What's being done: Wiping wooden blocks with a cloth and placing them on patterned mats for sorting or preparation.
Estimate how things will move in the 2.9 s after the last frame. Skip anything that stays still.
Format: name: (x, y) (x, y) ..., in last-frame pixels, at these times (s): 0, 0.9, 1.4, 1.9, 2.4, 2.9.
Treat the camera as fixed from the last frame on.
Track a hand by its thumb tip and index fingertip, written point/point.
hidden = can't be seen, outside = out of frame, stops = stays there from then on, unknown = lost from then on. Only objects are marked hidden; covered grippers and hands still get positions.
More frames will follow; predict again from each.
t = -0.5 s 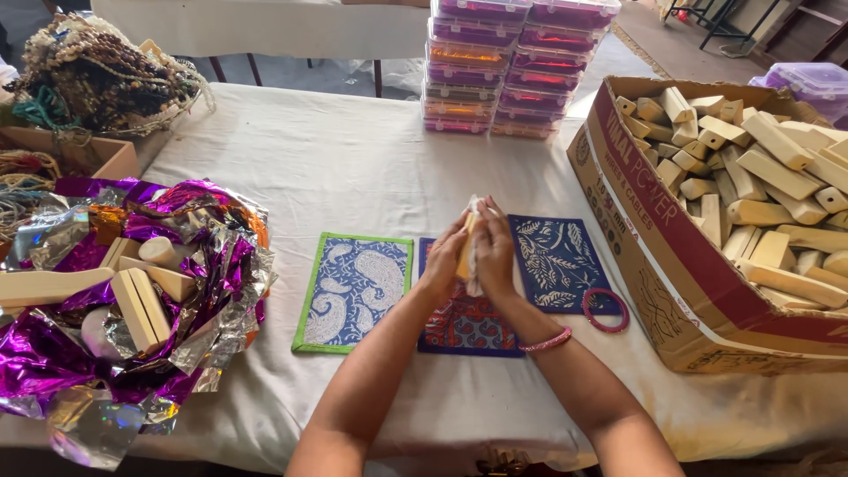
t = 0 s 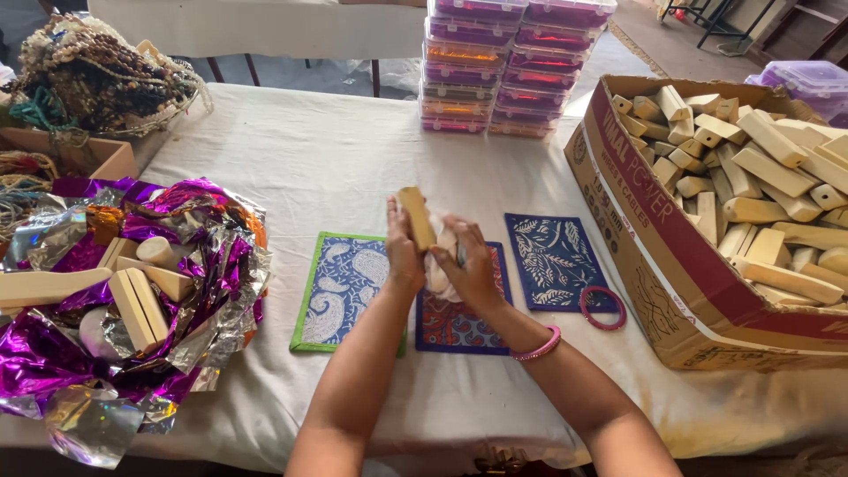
pale wooden block: (416, 220) (438, 246) (437, 214) (438, 243) (479, 237) (442, 222)
white wiping cloth: (441, 258) (462, 219) (443, 269) (450, 215) (481, 224) (461, 210)
left hand: (399, 212)/(392, 194) (439, 219)/(462, 211) (433, 215)/(431, 195) (451, 227)/(465, 219) (476, 235)/(470, 210) (448, 229)/(437, 199)
right hand: (430, 255)/(432, 235) (440, 255)/(431, 225) (453, 247)/(446, 233) (447, 242)/(455, 208) (510, 211)/(492, 207) (471, 222)/(480, 205)

